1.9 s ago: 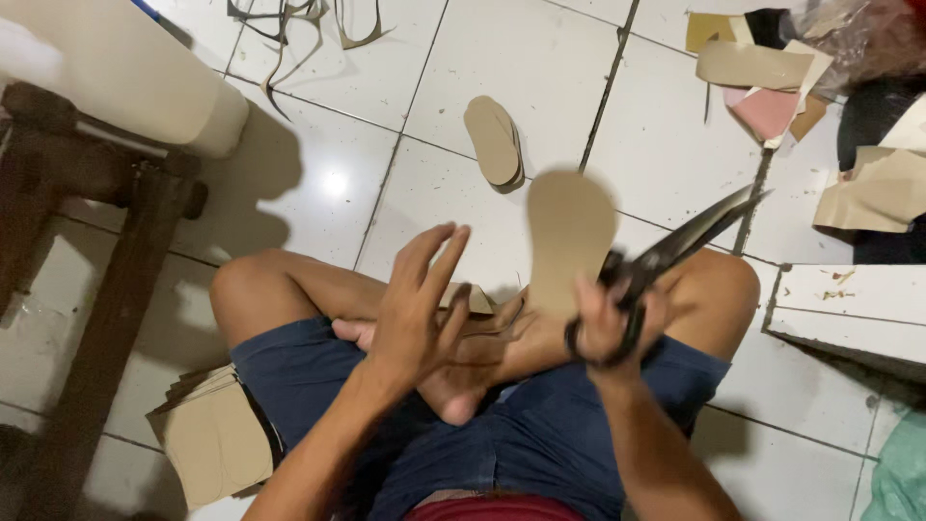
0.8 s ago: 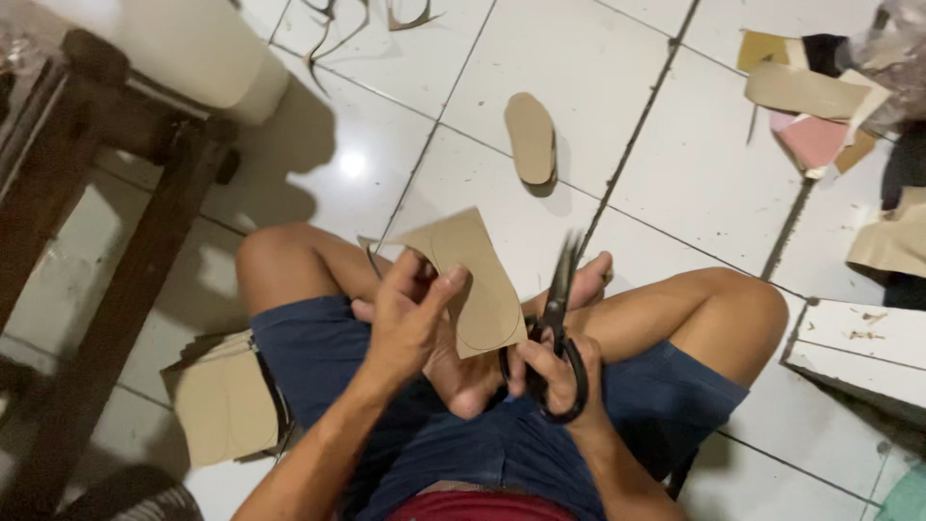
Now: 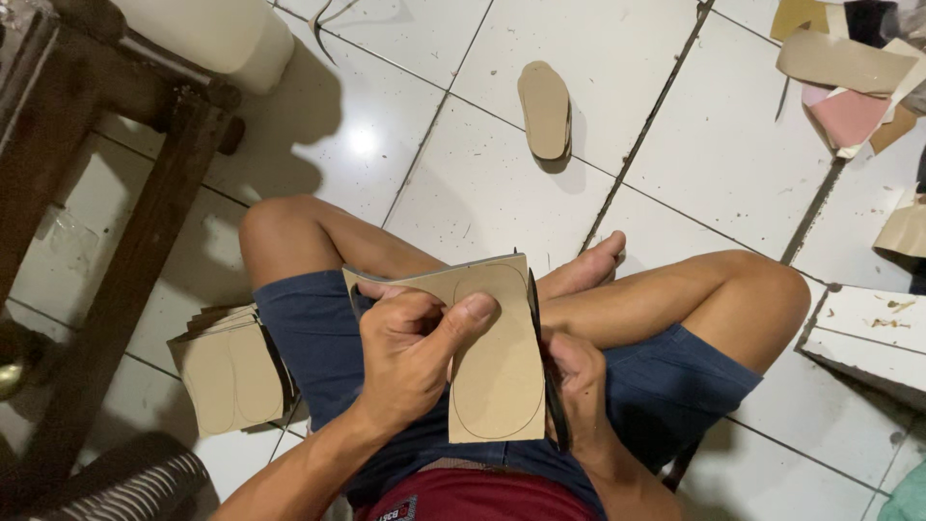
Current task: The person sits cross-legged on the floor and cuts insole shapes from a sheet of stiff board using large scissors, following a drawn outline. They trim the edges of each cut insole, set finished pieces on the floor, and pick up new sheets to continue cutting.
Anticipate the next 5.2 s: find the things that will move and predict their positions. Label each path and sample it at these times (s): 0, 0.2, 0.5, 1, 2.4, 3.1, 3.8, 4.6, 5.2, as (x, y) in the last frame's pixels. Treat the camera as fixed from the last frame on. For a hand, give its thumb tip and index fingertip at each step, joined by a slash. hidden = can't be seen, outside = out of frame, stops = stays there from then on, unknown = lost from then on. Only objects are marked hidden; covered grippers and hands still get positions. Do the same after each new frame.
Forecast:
large black scissors: (544, 352) (542, 356) (542, 351) (536, 351) (532, 345) (528, 347) (513, 355) (538, 377) (547, 382)
tan board piece with insole outline: (495, 352) (492, 357) (490, 373) (467, 375) (418, 312) (418, 288) (419, 265) (470, 310) (492, 344)
thin board offcut strip: hidden hidden hidden hidden (472, 171) (500, 173) (562, 217) (555, 234) (577, 281)
left hand: (480, 305)/(458, 349) (477, 303)/(453, 348) (485, 318)/(468, 350) (486, 318)/(442, 355) (467, 304)/(477, 334) (469, 307)/(464, 328) (451, 313)/(457, 302) (475, 322)/(483, 338) (473, 317)/(491, 334)
right hand: (517, 359)/(516, 337) (516, 362)/(512, 356) (519, 361)/(511, 325) (515, 377)/(506, 336) (521, 386)/(504, 348) (526, 397)/(501, 350) (516, 417)/(500, 382) (507, 392)/(503, 370) (513, 378)/(513, 372)

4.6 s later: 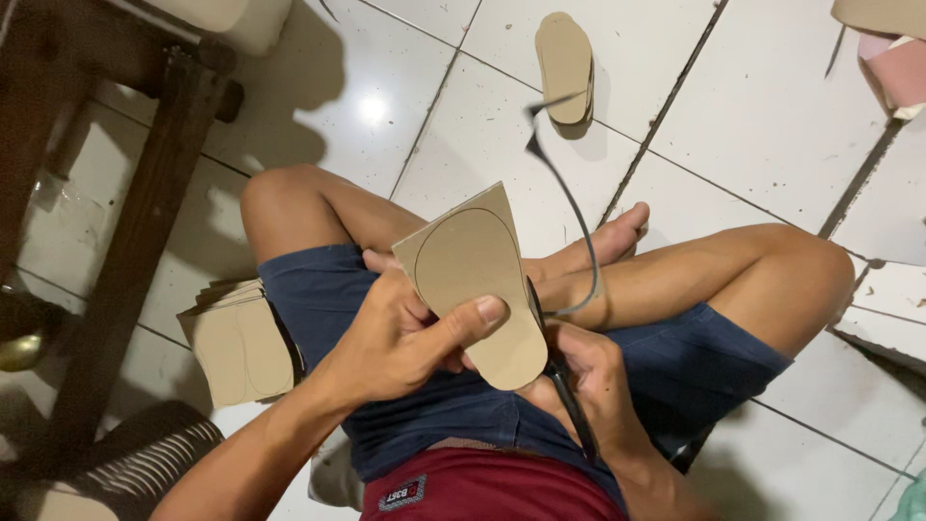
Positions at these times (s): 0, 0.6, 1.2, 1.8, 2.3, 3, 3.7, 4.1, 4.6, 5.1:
large black scissors: (551, 362) (560, 365) (548, 354) (540, 337) (549, 320) (543, 341) (537, 339) (531, 341) (531, 352) (529, 355)
tan board piece with insole outline: (479, 294) (503, 331) (491, 360) (468, 374) (444, 313) (432, 313) (417, 298) (424, 305) (421, 298) (416, 294)
thin board offcut strip: (574, 210) (599, 262) (616, 254) (606, 225) (569, 210) (531, 227) (502, 235) (512, 252) (448, 215) (479, 208)
left hand: (484, 306)/(493, 322) (482, 301)/(502, 318) (484, 317)/(508, 319) (478, 326)/(497, 323) (486, 304)/(499, 283) (466, 303)/(490, 300) (463, 300)/(474, 313) (468, 315)/(467, 325) (457, 319)/(453, 330) (442, 313)/(456, 305)
right hand: (518, 377)/(515, 354) (525, 360)/(525, 353) (524, 368)/(516, 352) (516, 376)/(514, 354) (522, 379)/(529, 356) (541, 388)/(516, 341) (529, 390)/(526, 368) (532, 398)/(517, 358) (530, 416)/(528, 381) (521, 418)/(539, 399)

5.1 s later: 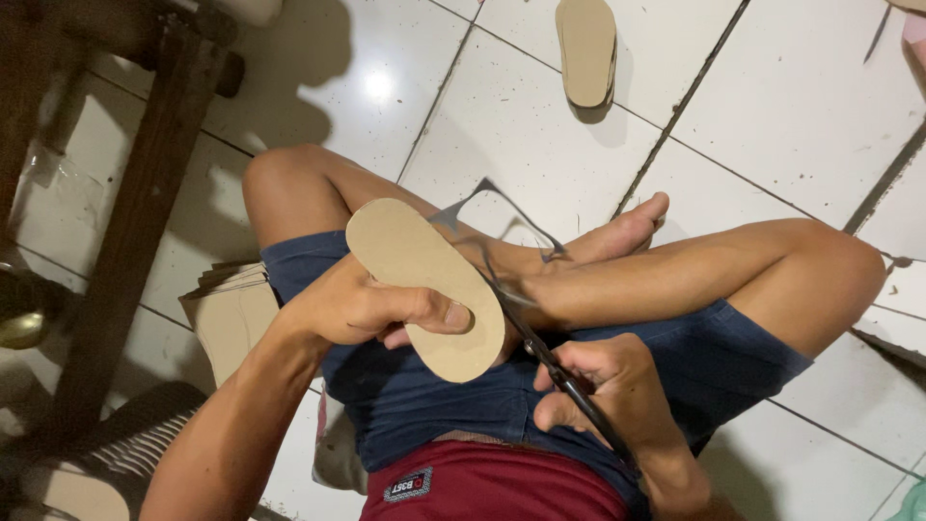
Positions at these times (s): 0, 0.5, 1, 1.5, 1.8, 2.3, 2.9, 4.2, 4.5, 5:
large black scissors: (541, 352) (655, 321) (626, 184) (581, 192) (551, 197) (541, 196) (533, 198) (533, 195) (522, 207) (522, 196)
tan board piece with insole outline: (427, 288) (527, 288) (591, 47) stops
thin board offcut strip: (492, 195) (503, 187) (503, 187) outside hidden hidden hidden outside stops
left hand: (455, 310)/(469, 301) (487, 298)/(510, 295) (499, 223)/(499, 173) (470, 31)/outside (486, 93)/(452, 16) (509, 144)/(517, 130) (512, 163)/(515, 149) (551, 170)/(547, 173) (550, 171)/(543, 178) (541, 163)/(556, 159)
right hand: (533, 418)/(550, 396) (595, 318)/(602, 310) (592, 178)/(596, 194) (544, 187)/(564, 212) (520, 204)/(555, 213) (528, 202)/(541, 195) (524, 212)/(536, 208) (518, 214)/(532, 214) (511, 227)/(526, 225) (512, 221)/(533, 221)

